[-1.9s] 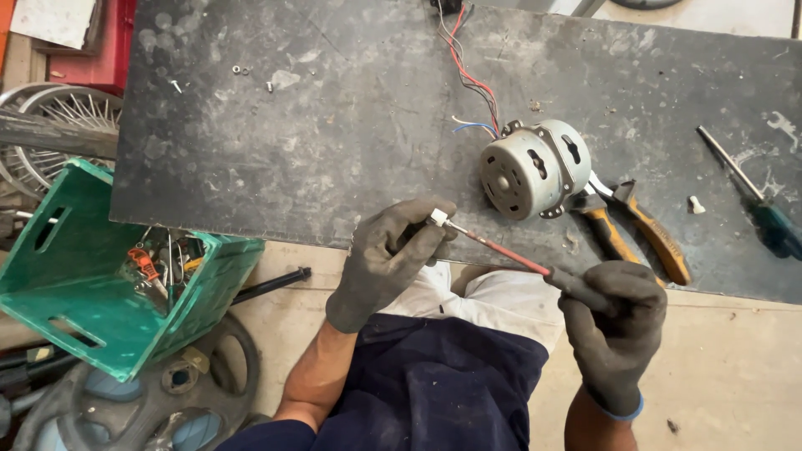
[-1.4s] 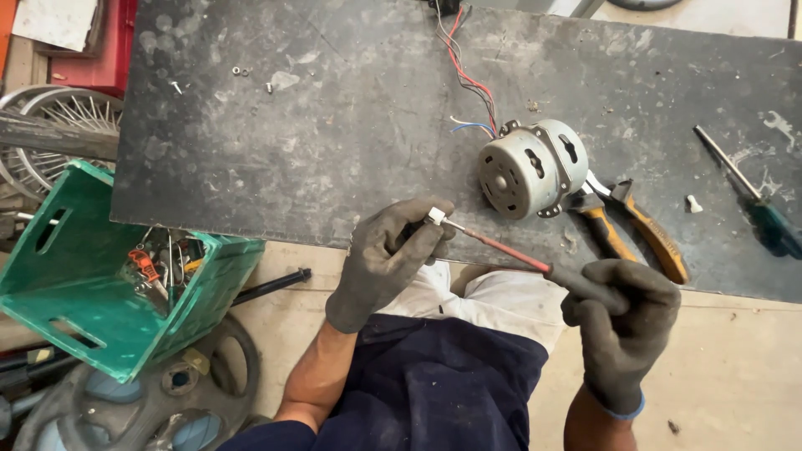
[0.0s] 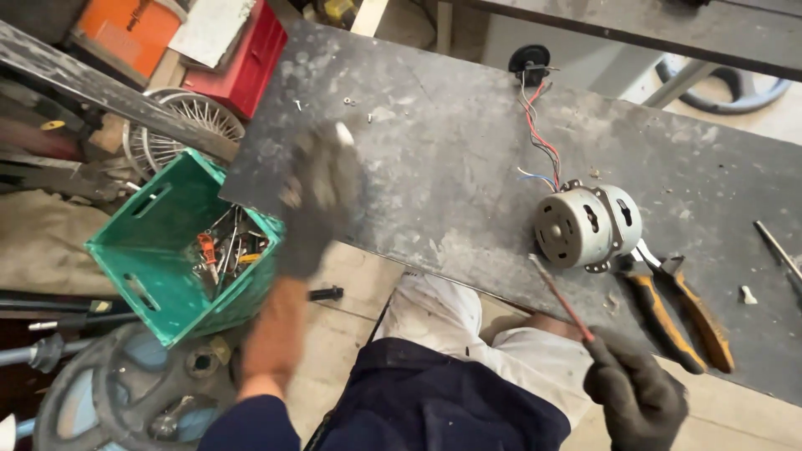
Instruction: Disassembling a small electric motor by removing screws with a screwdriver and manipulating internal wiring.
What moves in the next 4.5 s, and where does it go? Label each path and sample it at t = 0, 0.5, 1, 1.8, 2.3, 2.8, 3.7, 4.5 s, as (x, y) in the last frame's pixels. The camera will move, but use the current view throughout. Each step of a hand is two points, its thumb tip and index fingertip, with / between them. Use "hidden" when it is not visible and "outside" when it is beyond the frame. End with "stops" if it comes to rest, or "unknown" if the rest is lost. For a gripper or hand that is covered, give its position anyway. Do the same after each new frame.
red-shafted screwdriver with dark handle: (585, 333) (657, 348) (697, 342) (703, 358) (703, 328) (717, 254) (743, 249) (743, 249)
small white plastic clip: (343, 134) (325, 70) stops
grey electric motor: (588, 227) (588, 227) (588, 227) (588, 227) (588, 227) (588, 227) (566, 227) (545, 246)
left hand: (339, 156)/(345, 135) (281, 61)/(295, 51) (298, 96)/(289, 94) (316, 60)/(316, 56) (373, 133)/(381, 115) (562, 273)/(558, 186) (533, 266)/(579, 202) (533, 294)/(539, 215)
right hand: (603, 359)/(594, 337) (683, 384)/(668, 348) (714, 378)/(688, 357) (720, 394)/(694, 366) (724, 366)/(741, 353) (745, 304)/(762, 281) (557, 281)/(624, 201) (545, 288)/(578, 247)

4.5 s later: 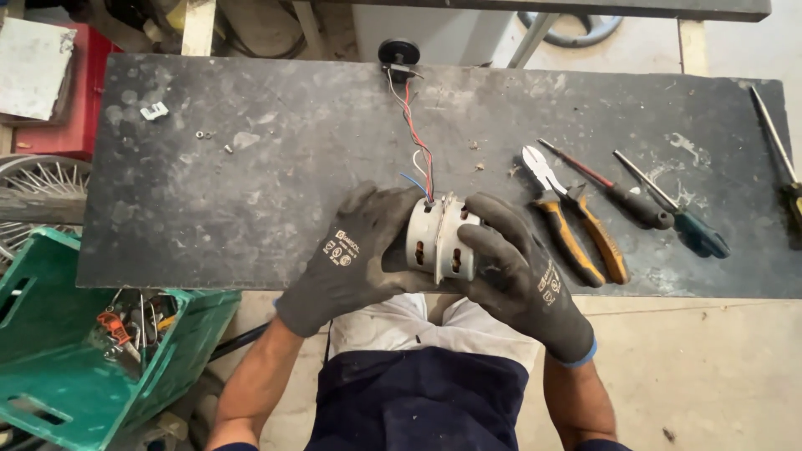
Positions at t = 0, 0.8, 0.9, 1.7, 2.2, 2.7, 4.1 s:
red-shafted screwdriver with dark handle: (605, 183) (605, 183) (605, 183) (605, 183) (605, 183) (605, 183) (531, 306)
grey electric motor: (442, 237) (445, 239) (445, 240) (439, 274) (449, 256) (453, 253) (466, 254)
round black wired switch: (399, 56) (379, 58) (353, 98) (333, 146) (399, 185) (475, 150) (475, 150)
left hand: (442, 288)/(428, 208) (375, 65)/(388, 19) (356, 97)/(356, 59) (445, 329)/(443, 254) (439, 299)/(451, 217) (481, 276)/(480, 214) (463, 244)/(454, 251)
right hand: (453, 278)/(467, 234) (451, 285)/(465, 230) (455, 286)/(467, 236) (442, 322)/(455, 255) (449, 305)/(475, 247) (459, 286)/(462, 232) (551, 315)/(553, 306)

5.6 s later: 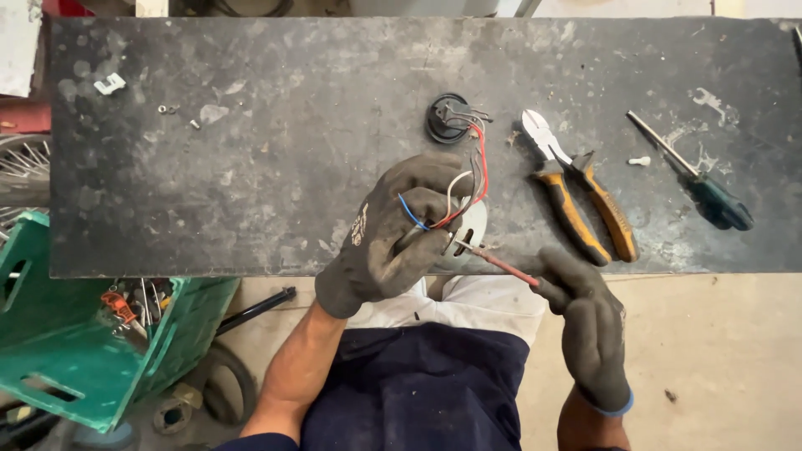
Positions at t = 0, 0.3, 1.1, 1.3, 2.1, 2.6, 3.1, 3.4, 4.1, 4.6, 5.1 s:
red-shafted screwdriver with dark handle: (529, 279) (530, 288) (528, 291) (528, 292) (533, 280) (542, 263) (540, 255) (537, 258) (636, 164) (643, 171) (643, 171)
left hand: (440, 230)/(445, 222) (442, 228)/(447, 222) (444, 231)/(445, 224) (450, 227)/(444, 224) (459, 216)/(457, 204) (472, 208)/(456, 194) (452, 208)/(464, 200) (458, 210)/(456, 203) (446, 212)/(460, 204) (450, 207)/(458, 208) (454, 214)/(460, 208)
right hand: (564, 296)/(554, 256) (538, 295)/(548, 281) (545, 297)/(538, 280) (544, 296)/(533, 282) (541, 281)/(543, 275) (542, 267)/(546, 260) (557, 259)/(550, 250) (535, 264)/(541, 254) (658, 200)/(643, 157) (460, 243)/(475, 207) (455, 223)/(466, 216)

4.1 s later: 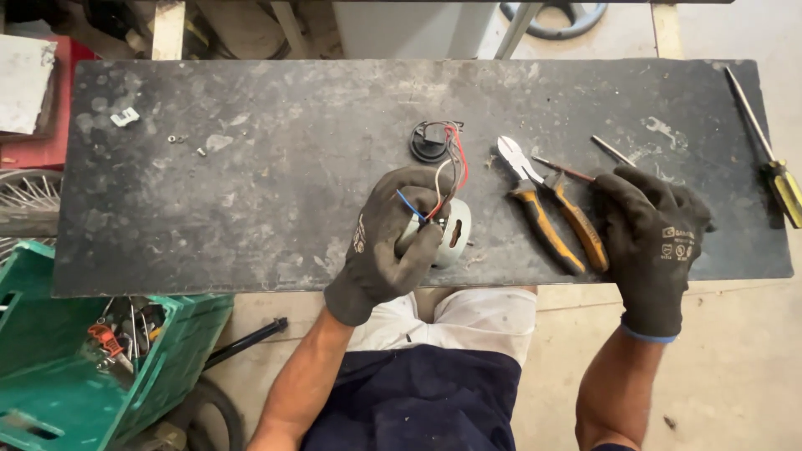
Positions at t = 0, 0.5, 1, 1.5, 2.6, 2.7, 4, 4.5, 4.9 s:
grey electric motor: (437, 231) (435, 230) (435, 232) (434, 228) (435, 230) (436, 229) (429, 222) (435, 222) (422, 204)
small silver screw with nut: hidden hidden hidden hidden hidden hidden (448, 195) (488, 171) (474, 260)
left hand: (428, 225)/(441, 217) (432, 221)/(439, 221) (436, 226)/(441, 221) (435, 223)/(444, 218) (438, 222)/(441, 212) (438, 218)/(441, 209) (457, 171)/(443, 196) (443, 196)/(442, 162) (411, 268)/(379, 233)
right hand: (621, 214)/(604, 176) (443, 254)/(455, 220) (438, 236)/(447, 228) (438, 230)/(443, 227) (445, 226)/(448, 218) (441, 228)/(446, 213) (436, 202)/(453, 193) (489, 171)/(499, 175) (468, 259)/(482, 263)

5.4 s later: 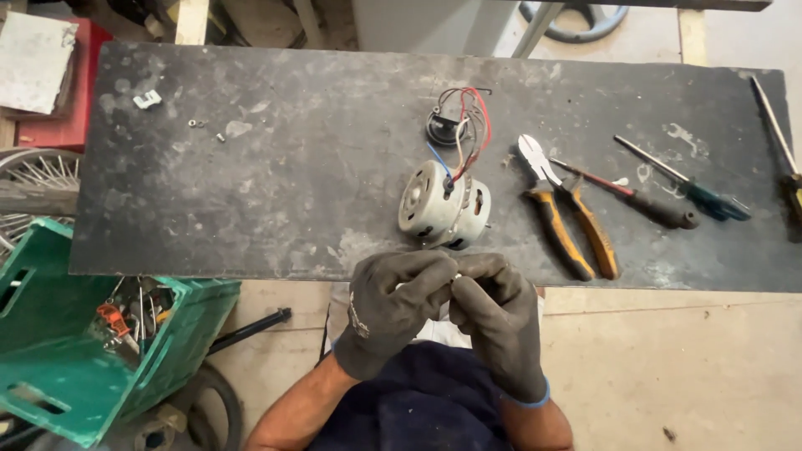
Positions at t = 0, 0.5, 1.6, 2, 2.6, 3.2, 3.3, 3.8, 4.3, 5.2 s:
small silver screw with nut: (457, 276) (439, 268) (447, 277) (445, 270) (446, 268) (446, 272) (446, 271) (446, 269) (448, 265) (448, 272)
left hand: (451, 275)/(452, 270) (426, 272)/(428, 270) (432, 278)/(438, 270) (439, 270)/(439, 265) (435, 260)/(442, 258) (437, 264)/(445, 253) (439, 264)/(443, 253) (441, 270)/(445, 255) (446, 269)/(448, 248) (445, 264)/(455, 243)
right hand: (457, 281)/(457, 281) (446, 269)/(440, 272) (442, 277)/(461, 275) (442, 269)/(456, 271) (439, 277)/(467, 287) (452, 292)/(480, 305) (451, 289)/(479, 302) (444, 278)/(476, 288) (446, 273)/(472, 277) (447, 279)/(459, 270)

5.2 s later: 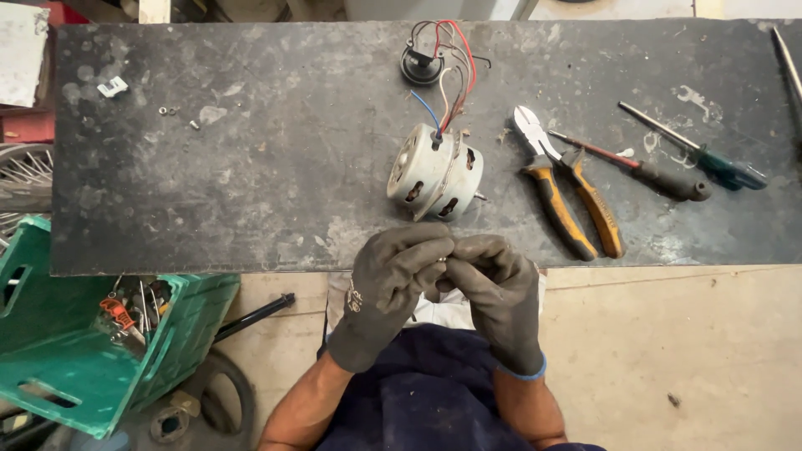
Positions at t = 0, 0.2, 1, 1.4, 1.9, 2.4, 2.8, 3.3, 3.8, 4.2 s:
small silver screw with nut: (442, 259) (441, 261) (437, 266) (441, 268) (444, 269) (448, 273) (446, 275) (448, 283) (446, 288) hidden
left hand: (438, 252)/(448, 230) (440, 258)/(449, 238) (467, 269)/(453, 240) (458, 283)/(455, 255) (436, 276)/(437, 257) (457, 281)/(450, 262) (450, 286)/(445, 263) (445, 282)/(444, 273) (438, 287)/(434, 273) (439, 284)/(432, 269)
right hand: (442, 266)/(455, 256) (442, 271)/(453, 258) (439, 272)/(457, 264) (440, 272)/(461, 268) (443, 271)/(468, 266) (440, 270)/(471, 273) (436, 274)/(467, 276) (446, 285)/(471, 279) (446, 288)/(468, 277) (442, 283)/(459, 271)

